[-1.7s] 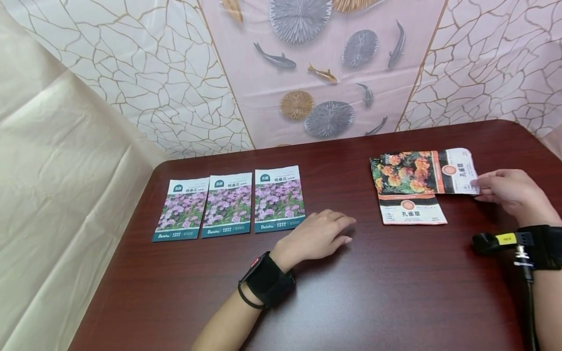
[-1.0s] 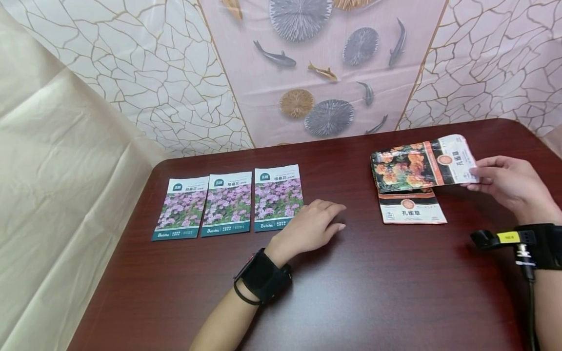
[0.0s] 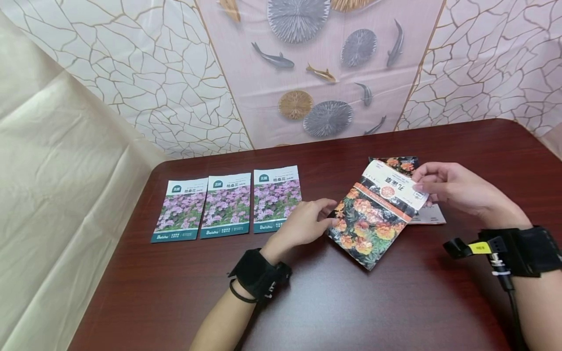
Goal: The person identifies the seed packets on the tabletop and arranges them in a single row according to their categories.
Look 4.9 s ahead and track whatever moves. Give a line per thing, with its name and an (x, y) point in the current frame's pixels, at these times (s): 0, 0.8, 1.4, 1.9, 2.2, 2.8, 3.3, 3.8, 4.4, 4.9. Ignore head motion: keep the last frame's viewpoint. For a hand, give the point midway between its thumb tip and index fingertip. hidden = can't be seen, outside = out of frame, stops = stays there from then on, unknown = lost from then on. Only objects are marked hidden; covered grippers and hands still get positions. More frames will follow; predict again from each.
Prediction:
orange marigold seed packet: (378, 213) (361, 200) (340, 180) (335, 180) (333, 184) (332, 191) stops
left hand: (342, 211) (333, 212) (321, 198) (318, 197) (318, 197) (318, 202) (320, 201) (323, 203) (334, 214) (335, 213)
right hand: (415, 186) (406, 167) (372, 202) (366, 212) (368, 209) (368, 209) (368, 204) (368, 204) (367, 205) (379, 194)

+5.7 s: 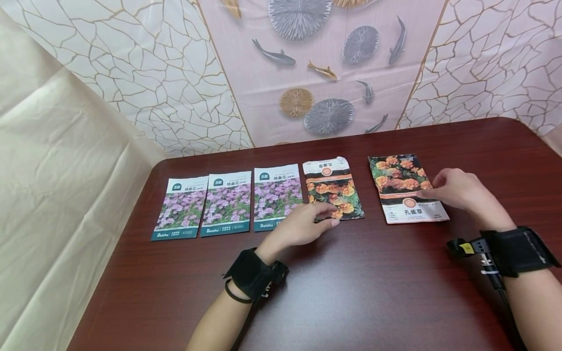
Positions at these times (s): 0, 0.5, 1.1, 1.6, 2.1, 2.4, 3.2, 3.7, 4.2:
orange marigold seed packet: (407, 188) (407, 188) (405, 189) (399, 192) (377, 212) (362, 239) (351, 259) (350, 251) (346, 223)
left hand: (343, 215) (343, 215) (342, 215) (341, 208) (340, 202) (340, 205) (337, 222) (334, 222) (324, 206)
right hand: (432, 192) (436, 202) (436, 199) (432, 189) (411, 198) (391, 213) (377, 229) (380, 217) (397, 177)

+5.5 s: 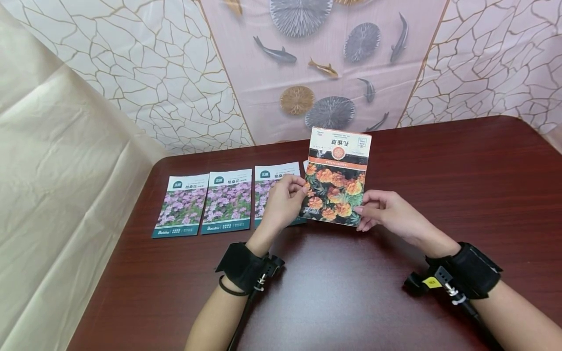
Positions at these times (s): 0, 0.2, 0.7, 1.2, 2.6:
orange marigold seed packet: (335, 177) (337, 174) (362, 160) (385, 169) hidden
left hand: (312, 187) (314, 189) (318, 196) (326, 208) unknown
right hand: (359, 211) (364, 206) (394, 185) (419, 181) unknown

